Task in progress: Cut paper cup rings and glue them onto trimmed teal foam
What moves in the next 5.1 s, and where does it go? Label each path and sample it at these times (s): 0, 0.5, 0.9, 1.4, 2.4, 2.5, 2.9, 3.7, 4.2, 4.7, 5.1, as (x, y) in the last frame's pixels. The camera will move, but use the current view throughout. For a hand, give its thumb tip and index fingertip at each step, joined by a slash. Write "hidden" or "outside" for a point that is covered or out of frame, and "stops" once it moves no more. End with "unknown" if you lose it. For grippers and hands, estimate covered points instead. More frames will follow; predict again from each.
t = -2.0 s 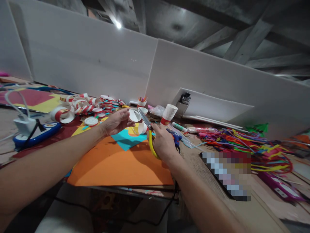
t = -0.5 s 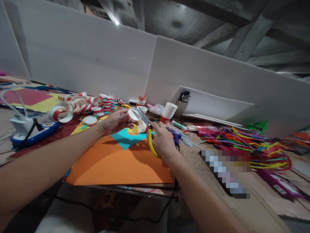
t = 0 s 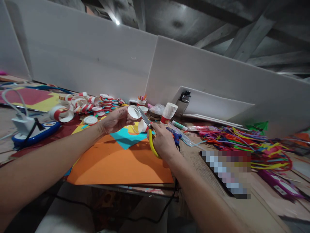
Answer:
left hand: (131, 111)/(138, 110) (130, 111)/(137, 110) (129, 106)/(137, 113) (130, 109)/(137, 114) (129, 107)/(137, 114) (128, 105)/(136, 114) (131, 109)/(136, 112) (125, 103)/(137, 111) (129, 107)/(137, 111) (127, 104)/(136, 113) (130, 108)/(136, 116)

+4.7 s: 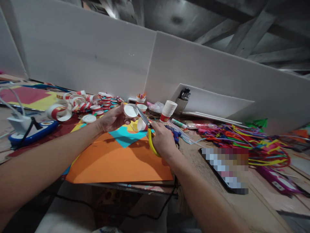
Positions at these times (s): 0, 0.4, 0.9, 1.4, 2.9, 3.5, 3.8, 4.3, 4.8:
left hand: (126, 102)/(135, 111) (128, 106)/(135, 114) (126, 102)/(136, 111) (129, 108)/(135, 114) (130, 109)/(137, 113) (129, 105)/(136, 112) (129, 106)/(135, 113) (127, 103)/(134, 112) (131, 110)/(136, 115)

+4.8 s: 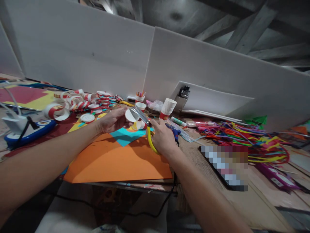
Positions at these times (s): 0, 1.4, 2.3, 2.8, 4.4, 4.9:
yellow-handled scissors: (148, 124) (147, 126) (154, 123) (154, 121) (165, 118) (168, 117)
round white paper cup base: (131, 115) (128, 116) (131, 113) (125, 108) (115, 120) (115, 120)
red and white paper cup: (140, 124) (140, 124) (140, 124) (140, 124) hidden (147, 113)
left hand: (130, 108)/(134, 114) (128, 104)/(134, 114) (131, 121)/(135, 106) (120, 105)/(130, 105) unknown
right hand: (148, 131)/(149, 123) (149, 131)/(148, 125) (151, 124)/(154, 128) (150, 124)/(151, 128) (158, 117)/(159, 121) (159, 119)/(162, 116)

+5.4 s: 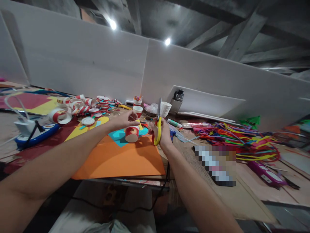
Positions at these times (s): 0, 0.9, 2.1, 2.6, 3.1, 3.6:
red and white paper cup: (132, 133) (138, 118) (141, 122) (144, 122) (144, 121) (138, 114)
left hand: (140, 125)/(138, 119) (134, 108)/(136, 115) (138, 126)/(140, 115) (139, 116)/(137, 122) (142, 120)/(141, 124) (134, 114)/(134, 116)

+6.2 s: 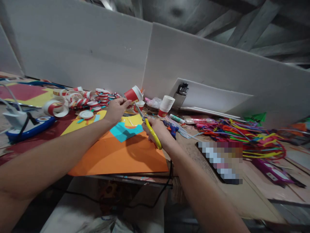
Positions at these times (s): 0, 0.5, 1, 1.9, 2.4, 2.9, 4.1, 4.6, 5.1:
red and white paper cup: (134, 95) (134, 95) (135, 96) (137, 100) (138, 101) stops

